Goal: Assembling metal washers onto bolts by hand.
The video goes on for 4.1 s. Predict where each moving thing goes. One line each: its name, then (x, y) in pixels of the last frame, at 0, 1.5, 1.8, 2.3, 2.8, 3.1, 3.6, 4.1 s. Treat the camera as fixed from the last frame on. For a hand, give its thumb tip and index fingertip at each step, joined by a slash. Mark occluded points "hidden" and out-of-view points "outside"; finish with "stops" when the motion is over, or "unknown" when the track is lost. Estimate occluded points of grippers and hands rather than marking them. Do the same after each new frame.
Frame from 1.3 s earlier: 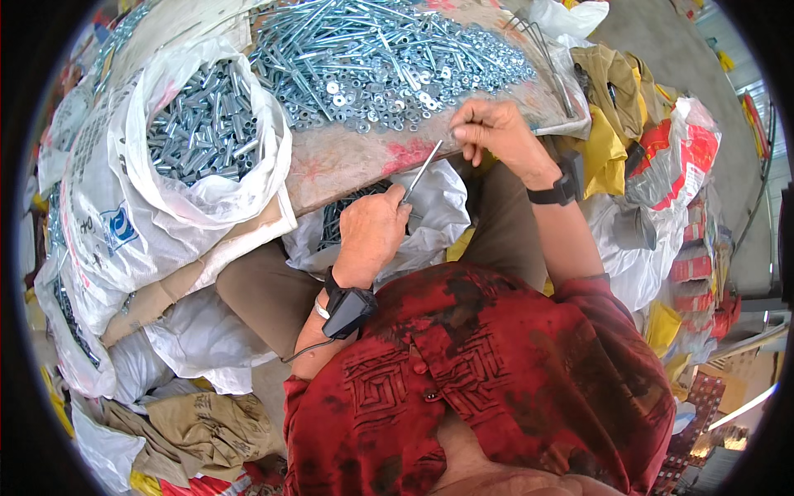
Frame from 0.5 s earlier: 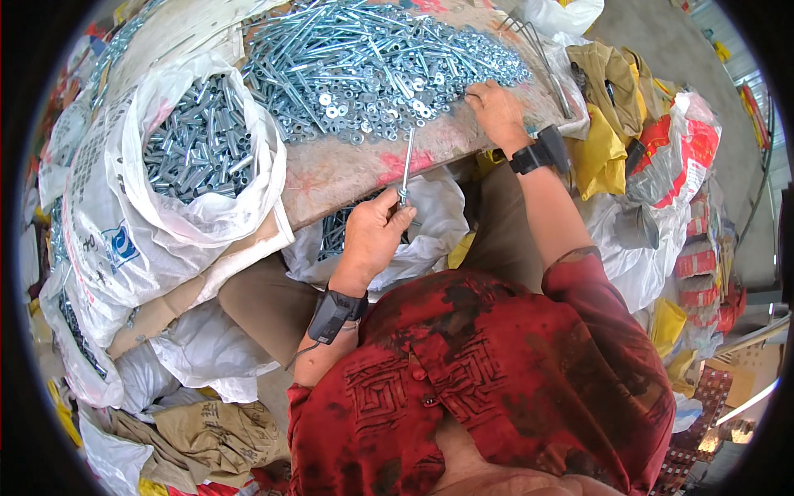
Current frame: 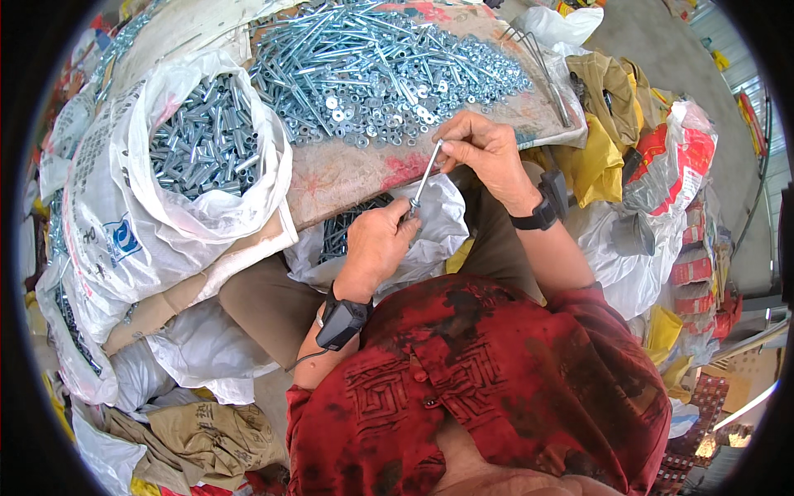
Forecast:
long silver bolt: (426, 176) (423, 161) (421, 161) (422, 163) (422, 195) hidden hidden hidden
handful of metal sleeves: hidden hidden hidden hidden (383, 226) (379, 222) (373, 215) (366, 208)
flat metal washer: (414, 205) (402, 191) (401, 190) (401, 191) hidden hidden hidden hidden
small metal nut: (440, 143) (406, 183) (405, 183) (404, 186) hidden hidden hidden hidden
left hand: (413, 223)/(406, 216) (404, 204)/(388, 205) (403, 204)/(389, 204) (404, 202)/(389, 203) (411, 237)/(409, 235) (388, 200)/(397, 196) (383, 194)/(393, 190) (370, 188)/(377, 190)
right hand: (448, 142)/(448, 139) (413, 145)/(410, 161) (407, 156)/(410, 170) (408, 154)/(415, 172) (412, 205)/(426, 215) (413, 99)/(428, 94) (437, 81)/(451, 83) (453, 77)/(465, 79)

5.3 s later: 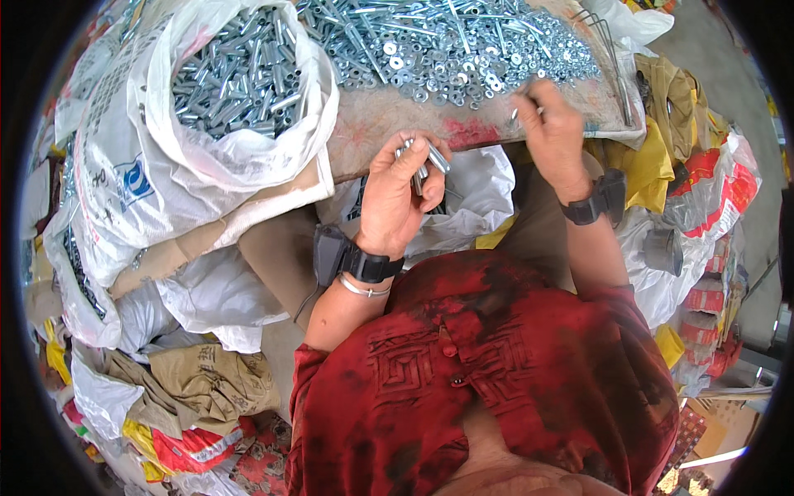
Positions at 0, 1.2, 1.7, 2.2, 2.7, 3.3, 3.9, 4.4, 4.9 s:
long silver bolt: (516, 114) (440, 150) (445, 144) (443, 141) (464, 145) (491, 154) (488, 159) (498, 166) (501, 158)
handful of metal sleeves: (422, 162) (442, 194) (442, 185) (442, 184) hidden hidden hidden hidden hidden
small metal nut: hidden hidden hidden hidden hidden hidden (513, 127) (534, 141) (483, 175)
left hand: (418, 142)/(433, 143) (465, 188)/(468, 191) (469, 177)/(466, 179) (470, 177)/(466, 180) (471, 192)/(460, 192) (467, 193)/(457, 185) (472, 204)/(464, 195) (477, 206)/(461, 197) (474, 194)/(460, 183)
right hand: (520, 93)/(530, 90) (490, 108)/(487, 95) (508, 95)/(508, 90) (512, 79)/(519, 83) (514, 113)/(521, 109) (523, 110)/(515, 117) (515, 116)/(515, 112) (533, 133)/(532, 134) (499, 162)/(495, 159)

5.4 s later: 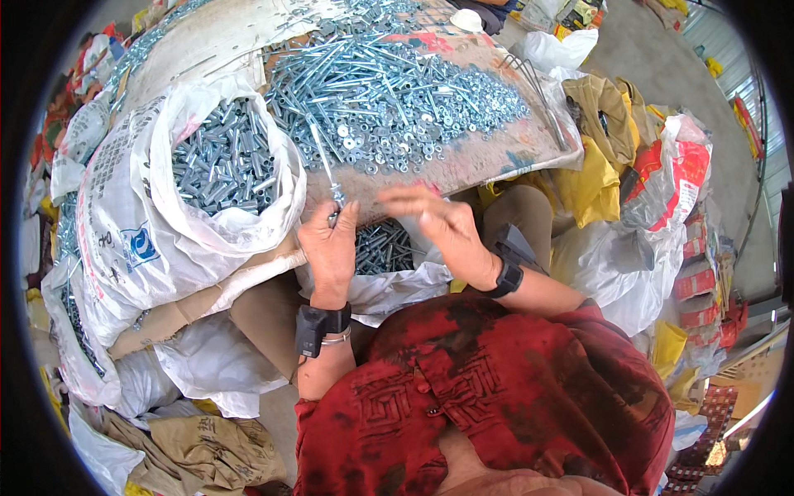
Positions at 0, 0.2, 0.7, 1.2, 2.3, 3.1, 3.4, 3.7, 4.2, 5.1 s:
long silver bolt: (328, 170) (409, 191) (428, 200) hidden hidden hidden hidden hidden hidden hidden
long silver bolt: hidden hidden hidden hidden (445, 166) (392, 229) (384, 224) (381, 215) (376, 202) (394, 204)
handful of metal sleeves: hidden hidden hidden hidden (367, 222) (350, 216) (368, 233) (392, 253) (399, 249) hidden
flat metal washer: (339, 198) (396, 217) (410, 218) hidden hidden hidden hidden hidden hidden hidden
small metal nut: (336, 190) (400, 209) hidden hidden hidden hidden hidden hidden hidden hidden
left hand: (371, 211)/(366, 212) (401, 224)/(388, 226) (409, 232)/(400, 225) (398, 238)/(389, 232) (354, 203)/(366, 190) (351, 204)/(352, 211) (383, 214)/(390, 218) (394, 219)/(404, 228) (401, 215)/(405, 223) (415, 230)/(416, 233)
right hand: (418, 213)/(388, 199) (425, 185)/(398, 179) (411, 197)/(431, 207) (441, 159)/(442, 160) (437, 174)/(440, 167) (426, 241)/(431, 243) (384, 231)/(394, 204) (419, 164)/(412, 148) (446, 158)/(436, 151) (444, 169)/(451, 157)

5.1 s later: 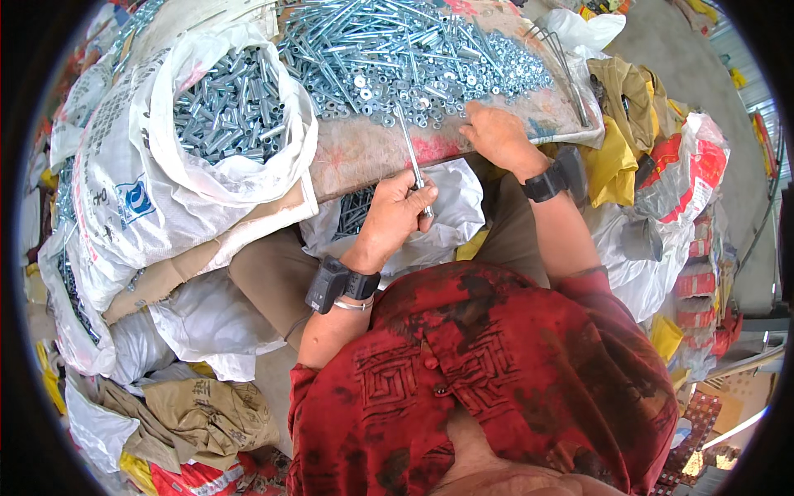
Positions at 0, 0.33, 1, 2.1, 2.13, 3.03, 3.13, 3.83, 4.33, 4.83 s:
long silver bolt: (413, 159) (427, 161) (436, 163) (456, 181) (456, 180) (455, 172) (449, 165) (437, 156) (455, 170) (448, 163)
flat metal washer: hidden hidden hidden (484, 154) (486, 154) (438, 189) (437, 185) (428, 178) (439, 192) (427, 182)
left hand: (434, 188)/(434, 192) (434, 202)/(428, 205) (435, 204)/(416, 201) (430, 210)/(420, 203) (429, 209)/(420, 202) (430, 202)/(419, 196) (437, 202)/(426, 197) (429, 197)/(418, 191) (438, 209)/(424, 203) (426, 193)/(413, 190)
right hand: (466, 129)/(473, 118) (473, 132)/(479, 122) (476, 138)/(468, 129) (491, 153)/(486, 149) (492, 153)/(486, 150) (483, 134)/(468, 120) (476, 103)/(475, 90) (476, 105)/(478, 99) (482, 137)/(472, 131) (481, 126)/(480, 128)

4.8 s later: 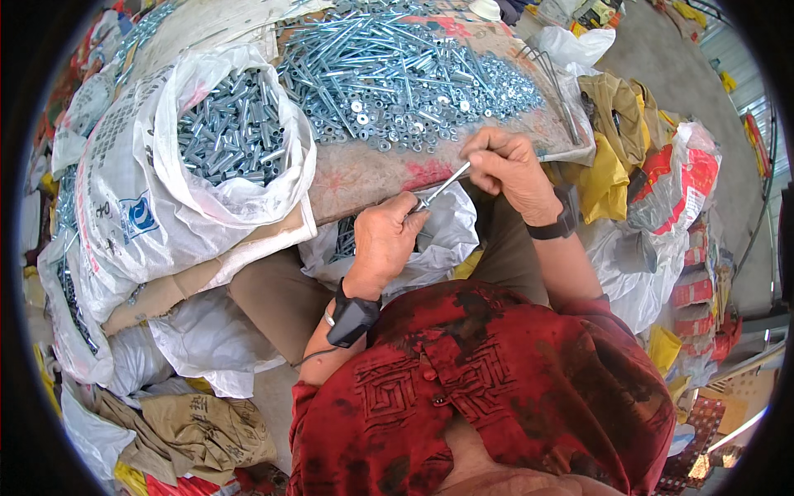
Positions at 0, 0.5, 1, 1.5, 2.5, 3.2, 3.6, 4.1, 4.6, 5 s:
long silver bolt: (443, 186) (442, 174) (412, 163) (442, 169) hidden hidden hidden hidden hidden hidden
long silver bolt: hidden hidden hidden hidden hidden hidden hidden hidden (475, 148) (461, 170)
handful of metal sleeves: hidden hidden hidden hidden (375, 214) (391, 209) stops
flat metal washer: (423, 205) (413, 198) (401, 190) (418, 195) hidden hidden hidden hidden hidden hidden
small metal nut: (470, 162) (436, 173) (404, 183) (423, 189) hidden hidden hidden hidden hidden hidden
small shiny metal pieces: hidden hidden hidden hidden hidden (467, 87) (460, 115) hidden hidden hidden
left hand: (422, 216)/(410, 212) (439, 220)/(436, 211) (407, 197)/(395, 199) (421, 208)/(407, 207) (378, 183)/(395, 185) (403, 198)/(410, 201) (400, 187)/(410, 187) (381, 180)/(399, 188) (378, 181)/(400, 176) (372, 181)/(394, 182)
right hand: (474, 151)/(473, 152) (419, 194)/(418, 196) (431, 168)/(404, 169) (429, 155)/(429, 173) (437, 122)/(445, 116) (462, 84)/(469, 78) (452, 122)/(458, 129) (462, 90)/(468, 89) (495, 135)/(489, 132) (514, 145)/(495, 145)

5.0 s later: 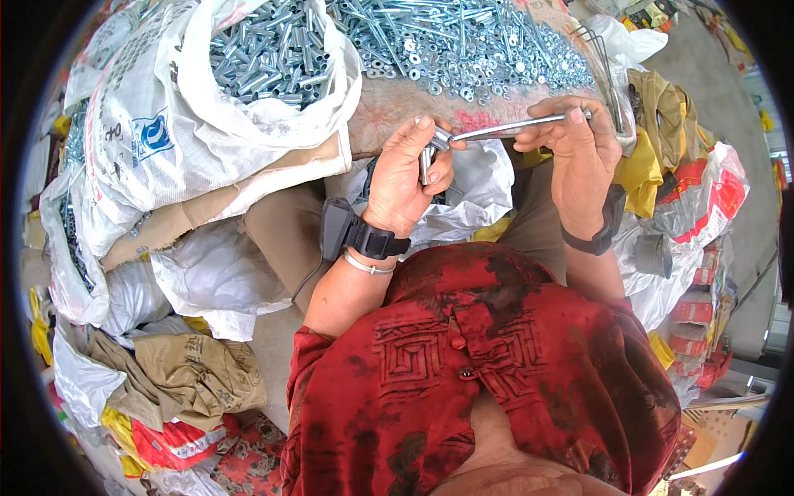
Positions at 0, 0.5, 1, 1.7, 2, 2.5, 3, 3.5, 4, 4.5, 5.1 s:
long silver bolt: (521, 124) (538, 115) (524, 132) (421, 124) (452, 127) (443, 115) (453, 121) (490, 151) (479, 130) (480, 138) (492, 133)
handful of metal sleeves: (431, 151) (439, 143) (455, 155) (424, 145) (448, 157) (436, 145) (442, 147) (450, 155) (457, 162) (455, 167) (458, 155)
flat metal washer: hidden hidden hidden hidden hidden hidden hidden (528, 124) (467, 154) (465, 157) (469, 151)
left hand: (420, 120)/(443, 126) (463, 145)/(463, 137) (459, 160)/(464, 139) (434, 132)/(434, 141) (473, 162)/(468, 161) (460, 146)/(458, 145) (461, 150)/(460, 150) (465, 180)/(460, 166) (472, 174)/(467, 170) (463, 175)/(458, 165) (466, 168)/(459, 154)
right hand: (580, 111)/(560, 107) (606, 108)/(582, 98) (575, 116)/(555, 110) (439, 168)/(442, 175) (505, 96)/(506, 91) (508, 97)/(511, 90) (499, 115)/(511, 105) (532, 118)/(532, 120) (524, 83)/(530, 81) (525, 90)/(535, 84) (496, 131)/(486, 128)

